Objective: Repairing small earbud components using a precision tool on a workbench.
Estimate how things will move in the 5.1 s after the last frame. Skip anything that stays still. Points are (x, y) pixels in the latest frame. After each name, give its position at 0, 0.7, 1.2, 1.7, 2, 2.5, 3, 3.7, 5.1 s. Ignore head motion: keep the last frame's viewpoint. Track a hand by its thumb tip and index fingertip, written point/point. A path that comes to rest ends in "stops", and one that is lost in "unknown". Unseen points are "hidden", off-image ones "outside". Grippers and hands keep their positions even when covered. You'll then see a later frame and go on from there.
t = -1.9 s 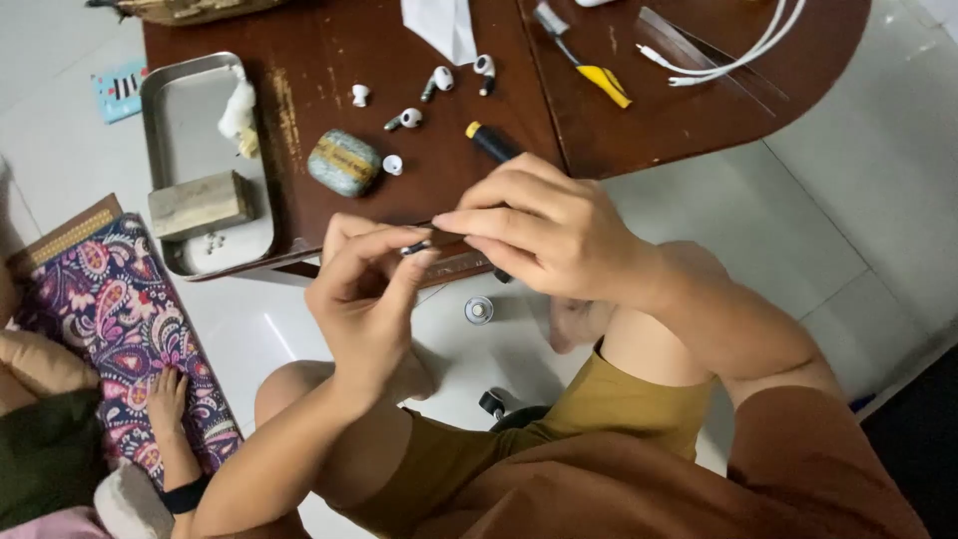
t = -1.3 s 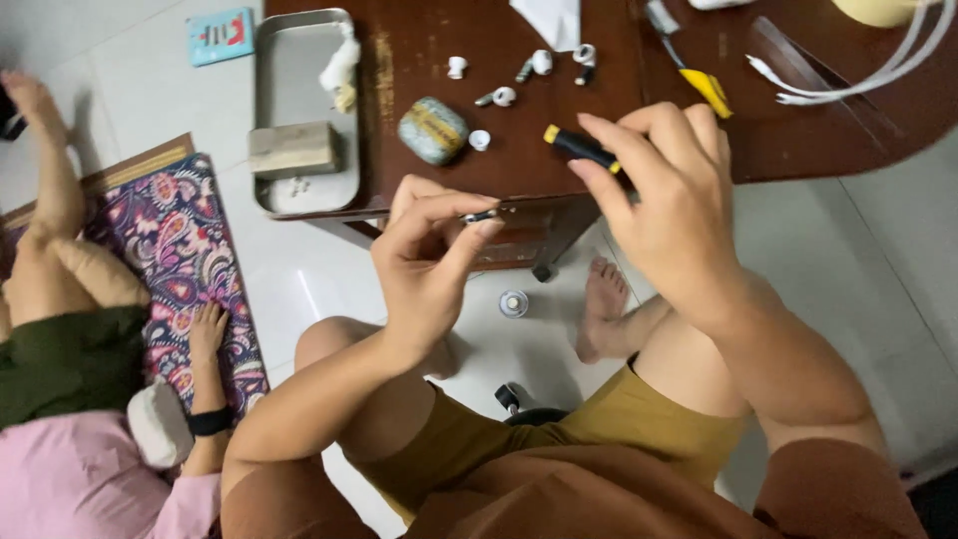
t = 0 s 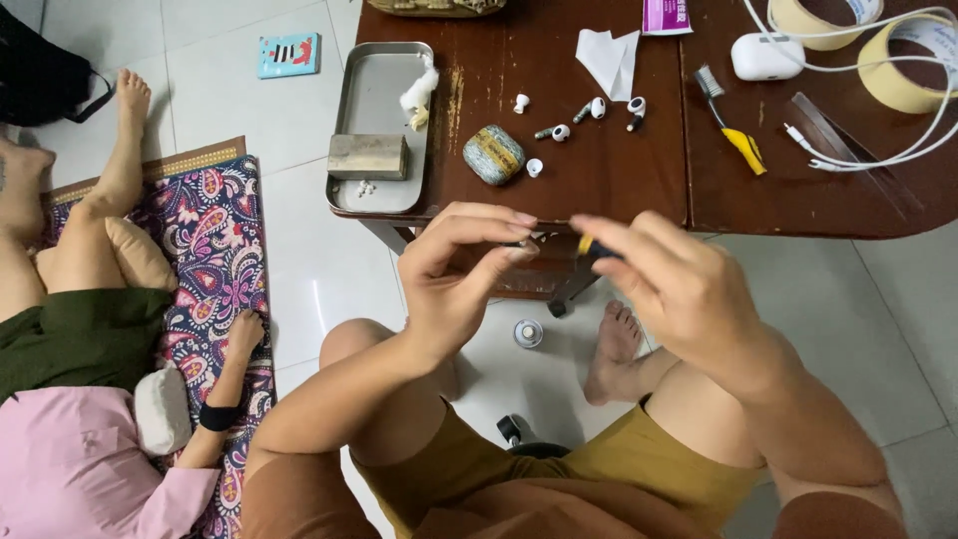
black thread spool with yellow ends: (600, 250) (580, 330) (617, 333) (616, 339) (587, 340) (566, 361) (514, 449) hidden (673, 74)
white earbud with dark stem: (524, 243) (532, 252) (534, 271) hidden hidden hidden hidden hidden hidden
left hand: (521, 245)/(519, 237) (549, 265)/(543, 237) (563, 303)/(554, 247) (544, 287)/(535, 274) (528, 251)/(527, 262) (529, 251)/(527, 257) (487, 389)/(490, 404) (491, 471)/(497, 480) (491, 408)/(493, 420)
right hand: (598, 265)/(579, 222) (565, 347)/(580, 315) (597, 358)/(611, 327) (604, 356)/(603, 333) (568, 357)/(589, 330) (542, 389)/(579, 350) (503, 487)/(545, 452) outside/(534, 538) (650, 79)/(673, 63)

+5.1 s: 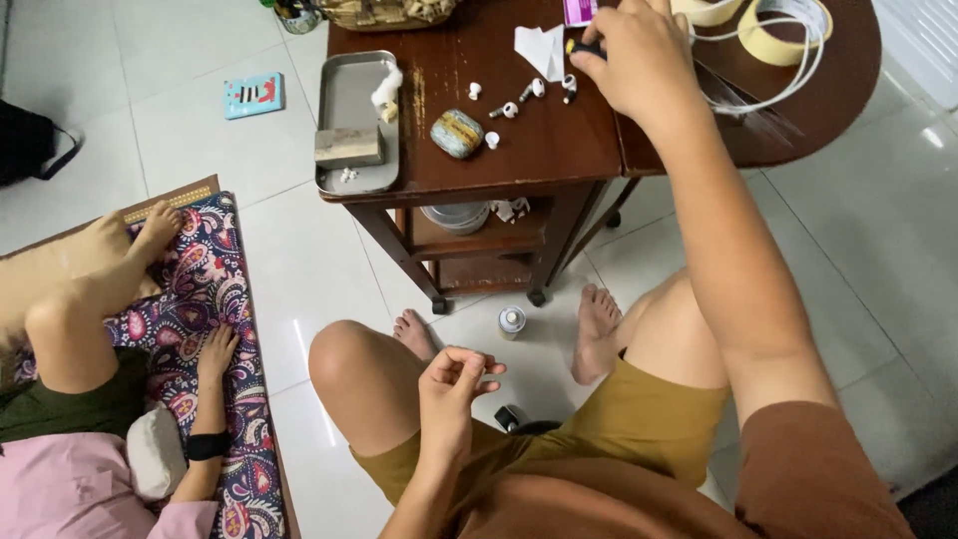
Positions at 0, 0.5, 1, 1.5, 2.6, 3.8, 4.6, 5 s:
white earbud with dark stem: hidden hidden hidden hidden (519, 182) (515, 163) (510, 161) (507, 162)
left hand: (481, 354)/(484, 365) (512, 202)/(504, 204) (500, 172)/(495, 167) (505, 177)/(504, 179) (525, 204)/(523, 198) (507, 159)/(501, 144) (507, 162)/(499, 155) (504, 163)/(494, 153)
right hand: (575, 56)/(591, 43) outside (494, 190)/(476, 182) (502, 208)/(500, 196) (522, 170)/(518, 219) (510, 169)/(515, 151) (499, 168)/(499, 148) (501, 176)/(496, 148)

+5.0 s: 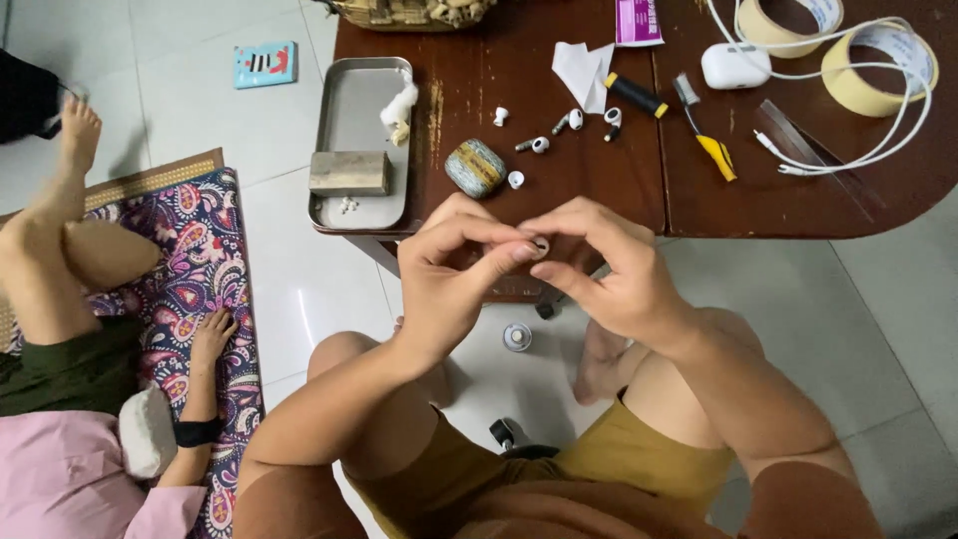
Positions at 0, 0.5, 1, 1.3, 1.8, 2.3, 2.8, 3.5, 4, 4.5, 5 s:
white earbud with dark stem: (539, 246) (660, 157) (639, 134) (625, 136) (628, 141) (631, 138) (637, 139) (628, 136) stops
small white earbud cap: (515, 180) (515, 180) (515, 180) (515, 180) (515, 180) (515, 180) (515, 180) (515, 180) (509, 182) (528, 206) (546, 232)
left hand: (535, 245)/(524, 232) (526, 247)/(520, 194) (576, 373)/(579, 332) (578, 378)/(564, 347) (581, 387)/(561, 347) (578, 375)/(565, 338) (582, 380)/(555, 348) (549, 344)/(570, 343) (567, 351)/(576, 349) (536, 245)/(516, 194) (543, 237)/(539, 214)
right hand: (529, 260)/(527, 224) (661, 164)/(667, 145) (643, 139)/(647, 120) (637, 138)/(638, 125) (673, 106)/(659, 101) (634, 136)/(649, 125) (646, 143)/(644, 129) (634, 145)/(642, 122) (502, 197)/(507, 169) (527, 208)/(535, 196) (546, 223)/(551, 219)

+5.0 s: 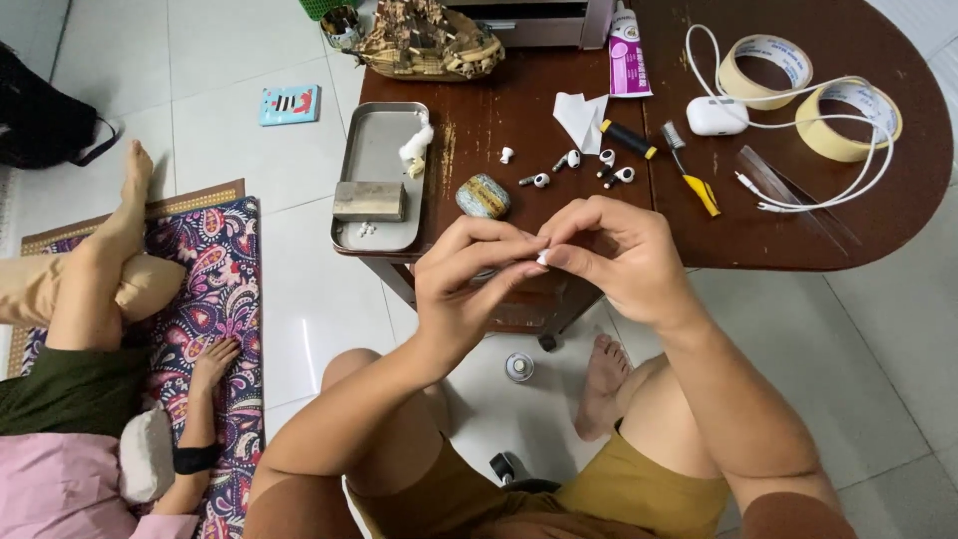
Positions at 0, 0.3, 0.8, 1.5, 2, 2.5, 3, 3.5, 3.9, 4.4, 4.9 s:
white earbud with dark stem: (621, 175) (621, 175) (621, 175) (621, 175) (621, 175) (621, 175) (621, 175) (621, 175) (633, 182) (599, 259) (574, 291)
small white earbud cap: (543, 258) (534, 251) (528, 247) (537, 259) (532, 258) (536, 250) (569, 224) (720, 153) (701, 158) (648, 230) (606, 285)
left hand: (541, 262)/(537, 241) (531, 256)/(526, 240) (523, 247)/(518, 239) (533, 265)/(528, 255) (532, 263)/(528, 248) (531, 264)/(538, 256) (530, 249)/(529, 225) (617, 198)/(622, 156) (634, 190)/(636, 167) (617, 287)/(595, 243) (590, 325)/(559, 270)
right hand: (544, 250)/(548, 248) (541, 250)/(540, 243) (531, 252)/(531, 240) (530, 258)/(538, 246) (532, 254)/(535, 248) (545, 249)/(541, 244) (574, 226)/(580, 213) (730, 156)/(740, 148) (712, 161)/(704, 153) (649, 231)/(672, 224) (616, 288)/(627, 273)

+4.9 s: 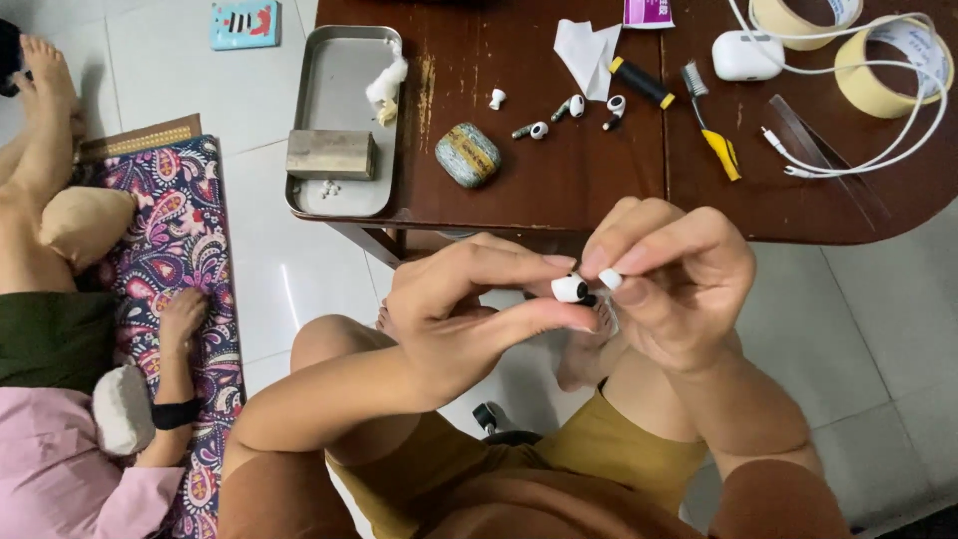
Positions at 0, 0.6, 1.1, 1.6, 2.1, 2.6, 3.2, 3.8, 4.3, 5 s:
white earbud with dark stem: (572, 289) (579, 289) (580, 277) (570, 256) (564, 187) (557, 173) (551, 168) (540, 171) stops
small white earbud cap: (609, 279) (619, 258) (615, 235) (635, 225) (664, 256) (667, 289) (657, 293) (683, 147) (623, 190) (562, 223)
left hand: (589, 332)/(555, 267) (591, 334)/(559, 263) (594, 317)/(560, 254) (583, 287)/(555, 239) (568, 194)/(564, 172) (545, 176)/(553, 155) (551, 178)/(536, 155) (329, 267)/(302, 256) (322, 392)/(326, 423) (317, 398)/(363, 375)
right hand: (624, 288)/(636, 268) (624, 250)/(626, 253) (622, 230)/(621, 245) (647, 219)/(641, 218) (677, 253)/(668, 248) (680, 292)/(676, 277) (665, 300)/(666, 284) (692, 149)/(693, 137) (629, 192)/(636, 181) (564, 223)/(568, 212)

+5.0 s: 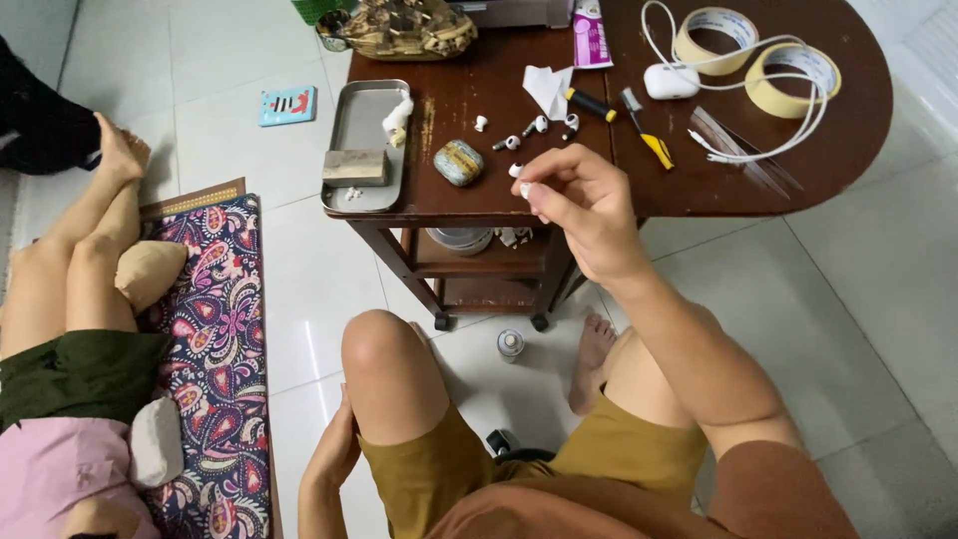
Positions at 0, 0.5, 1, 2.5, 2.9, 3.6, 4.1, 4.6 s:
small white earbud cap: (525, 190) (519, 224) (529, 390) (501, 412) (478, 366) (496, 209) (495, 153) (494, 148)
long metal tweezers: (745, 151) (745, 151) (745, 151) (777, 202) (811, 223) (715, 109) (649, 95) (612, 112)
left hand: (344, 377)/(382, 368) (326, 387)/(336, 426) (531, 398)/(532, 371) (510, 415)/(501, 400) (496, 384)/(485, 348) (514, 223)/(496, 192) (509, 162)/(489, 136) (507, 157)/(485, 137)
right hand: (527, 190)/(529, 182) (519, 227)/(520, 206) (532, 393)/(543, 372) (802, 210)/(799, 204) (821, 240)/(819, 216) (654, 115)/(690, 96) (623, 93)/(626, 89) (561, 127)/(605, 100)

